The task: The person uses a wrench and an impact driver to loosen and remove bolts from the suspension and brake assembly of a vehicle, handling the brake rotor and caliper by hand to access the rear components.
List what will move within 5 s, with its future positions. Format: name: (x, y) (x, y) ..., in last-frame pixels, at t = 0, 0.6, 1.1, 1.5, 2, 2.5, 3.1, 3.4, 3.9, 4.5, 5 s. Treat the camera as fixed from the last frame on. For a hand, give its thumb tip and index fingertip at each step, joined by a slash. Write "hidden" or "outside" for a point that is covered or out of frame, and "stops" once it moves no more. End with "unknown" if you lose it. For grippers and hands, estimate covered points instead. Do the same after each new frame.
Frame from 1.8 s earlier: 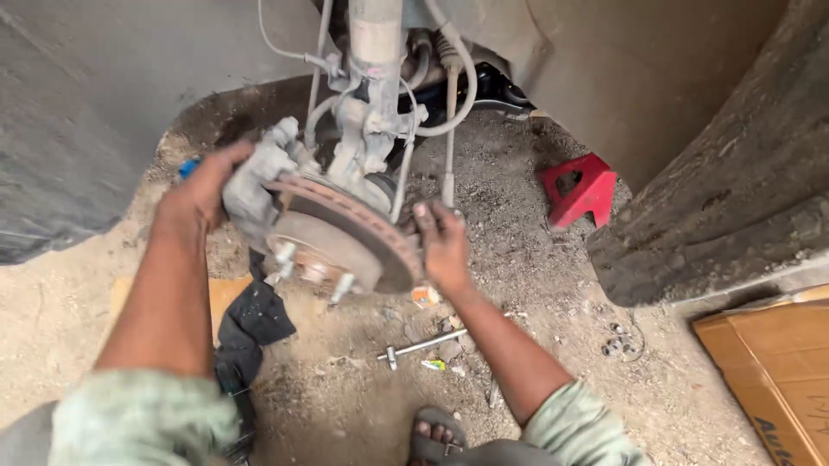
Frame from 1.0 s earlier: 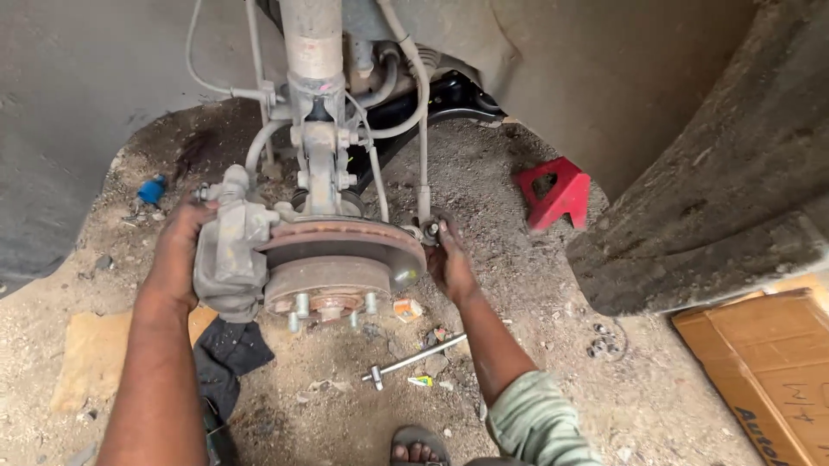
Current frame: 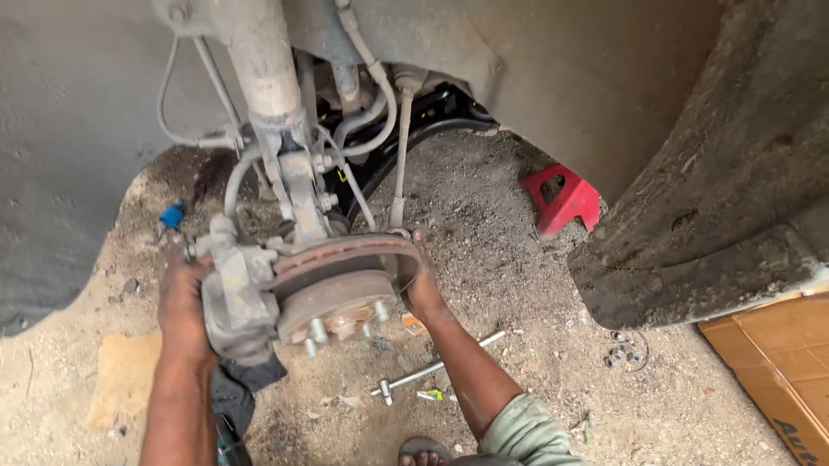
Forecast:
brake rotor and caliper assembly: (324, 287) (337, 294) (316, 291) (283, 336) (271, 322) (362, 301) (383, 314) stops
steering tie rod: (402, 162) (403, 175) (399, 152) (387, 182) (388, 176) (402, 142) (408, 149) (428, 171) (420, 177) (411, 151) (404, 142)
left hand: (201, 269)/(192, 241) (204, 286)/(212, 252) (225, 298)/(177, 262) (279, 326)/(178, 291) (262, 322)/(175, 269) (423, 214)/(411, 203) (389, 225)/(395, 227) (399, 233)/(405, 239) (392, 240)/(399, 241) (394, 233)/(404, 237) (396, 229)/(409, 229)
right hand: (419, 241)/(394, 239) (421, 245)/(386, 257) (406, 223)/(392, 224) (392, 218)/(368, 224) (383, 230)/(370, 226) (409, 219)/(385, 226) (426, 259)/(417, 251) (605, 389)/(603, 381) (631, 373)/(638, 368) (506, 337)/(501, 318) (402, 264)/(388, 252)

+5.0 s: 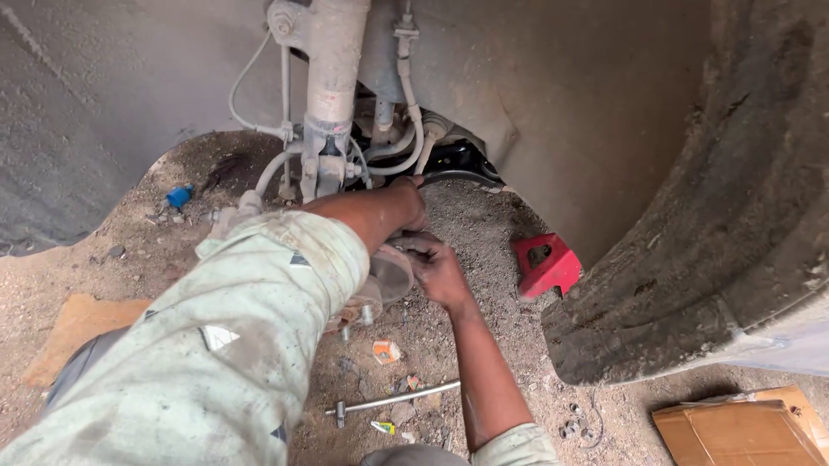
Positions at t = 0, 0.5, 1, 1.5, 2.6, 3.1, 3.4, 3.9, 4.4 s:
right hand: (398, 259)/(389, 246) (403, 268)/(398, 247) (409, 269)/(399, 247) (408, 265)/(398, 246) (406, 263)/(397, 245) (399, 257)/(393, 243) (408, 252)/(405, 245) (407, 249)/(405, 244) (420, 244)/(406, 239)

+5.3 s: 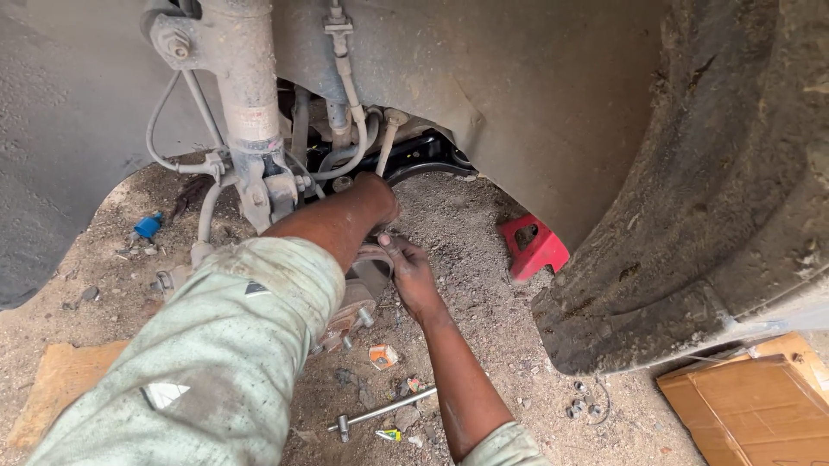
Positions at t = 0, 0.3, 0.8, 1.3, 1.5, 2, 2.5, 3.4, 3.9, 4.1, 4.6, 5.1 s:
brake rotor and caliper assembly: (356, 287) (362, 280) (361, 278) (339, 315) stops
steering tie rod: (385, 155) (384, 152) (385, 148) (382, 148) (384, 150) (386, 158) (389, 162) (397, 178) (398, 184) (394, 189) (396, 187) (396, 201)
small metal nut: hidden hidden hidden hidden hidden hidden hidden (377, 273) (376, 278) (371, 283) (376, 283) (375, 291)
left hand: (375, 224)/(382, 213) (377, 218)/(380, 209) (379, 211)/(379, 202) (384, 202)/(382, 196) (383, 209)/(381, 201) (379, 226)/(386, 217) (376, 234)/(389, 228) (383, 241)/(419, 239) (378, 244)/(409, 247) (372, 248)/(414, 253) (375, 247)/(407, 256) (375, 251)/(408, 259)
right hand: (384, 237)/(373, 244) (388, 239)/(374, 236) (389, 234)/(379, 236) (372, 241)/(367, 232) (368, 252)/(359, 236) (367, 262)/(359, 247) (375, 273)/(366, 252) (384, 280)/(377, 269) (383, 284)/(379, 272) (379, 290)/(375, 280) (379, 294)/(370, 283) (401, 296)/(396, 279)

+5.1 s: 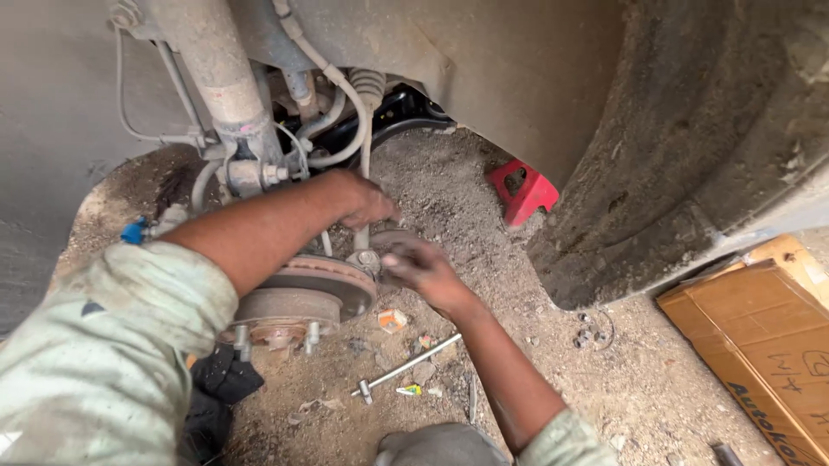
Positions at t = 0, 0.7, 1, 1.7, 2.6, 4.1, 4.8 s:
steering tie rod: (365, 166) (362, 169) (362, 166) (348, 226) (350, 239) (360, 228) (361, 162)
silver ring wrench: (465, 400) (465, 400) (574, 451) (433, 311) (412, 294) (428, 284) (415, 194)
left hand: (353, 221)/(390, 223) (365, 242)/(390, 232) (371, 238)/(394, 224) (367, 224)/(386, 224) (354, 245)/(368, 244) (369, 236)/(378, 244) (356, 248)/(360, 243)
right hand: (386, 260)/(378, 244) (562, 407)/(559, 391) (566, 453)/(570, 444) (443, 309)/(437, 280) (422, 297)/(414, 274) (430, 284)/(434, 290) (405, 214)/(406, 205)

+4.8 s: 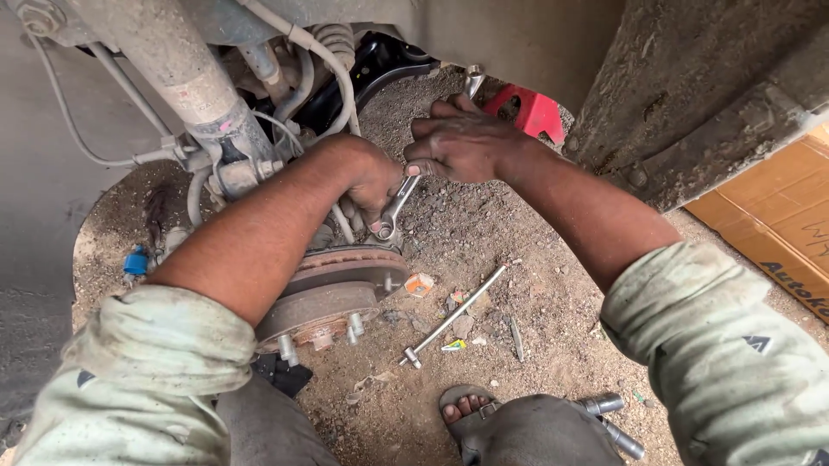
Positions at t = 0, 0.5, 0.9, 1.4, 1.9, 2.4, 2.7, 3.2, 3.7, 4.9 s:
steering tie rod: (356, 132) (357, 134) (362, 213) (356, 133) (347, 129) (356, 138) (358, 140) (344, 123) (354, 134) (363, 142)
silver ring wrench: (429, 153) (479, 231) (478, 232) (431, 160) (456, 285) (459, 179) (466, 198) (473, 255) (479, 200) (485, 272)
left hand: (374, 225)/(376, 219) (384, 228)/(385, 226) (380, 218)/(385, 219) (374, 228)/(377, 223) (381, 232)/(383, 228) (382, 231)/(379, 224) (384, 231)/(381, 224) (381, 227)/(387, 223) (384, 227)/(385, 224) (388, 230)/(392, 231)
right hand: (417, 177)/(414, 168) (446, 229)/(451, 222) (455, 228)/(458, 239) (413, 182)/(426, 175) (437, 277)/(446, 281) (439, 185)/(444, 184) (442, 202)/(452, 203) (437, 251)/(454, 255) (446, 207)/(464, 209) (449, 255)/(462, 267)

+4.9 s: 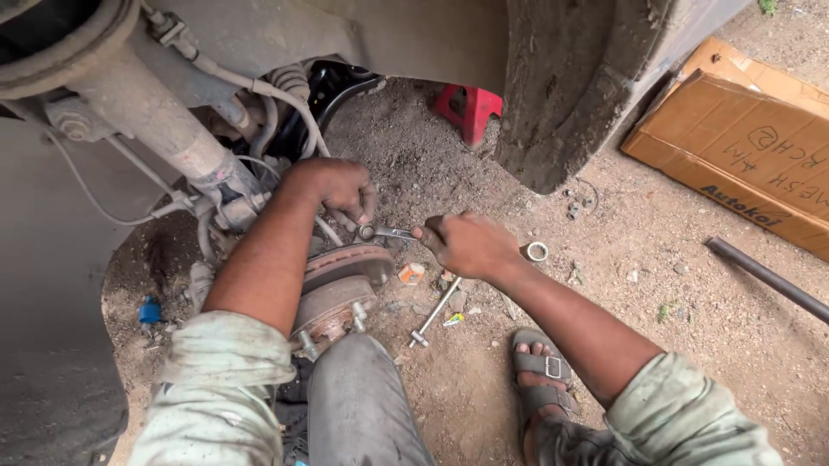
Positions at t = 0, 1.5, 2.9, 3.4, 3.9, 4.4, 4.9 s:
silver ring wrench: (448, 241) (420, 165) (395, 161) (451, 212) (399, 162) (430, 242) (421, 180)
left hand: (362, 224)/(366, 224) (346, 221)/(347, 215) (358, 231)/(349, 223) (369, 217)/(370, 218) (355, 223)/(352, 214) (346, 215)/(353, 215) (340, 218)/(341, 211)
right hand: (414, 232)/(430, 241) (383, 185)/(411, 183) (382, 181)/(400, 178) (413, 218)/(448, 230) (377, 190)/(403, 176) (399, 236)/(428, 259) (376, 199)/(410, 196)

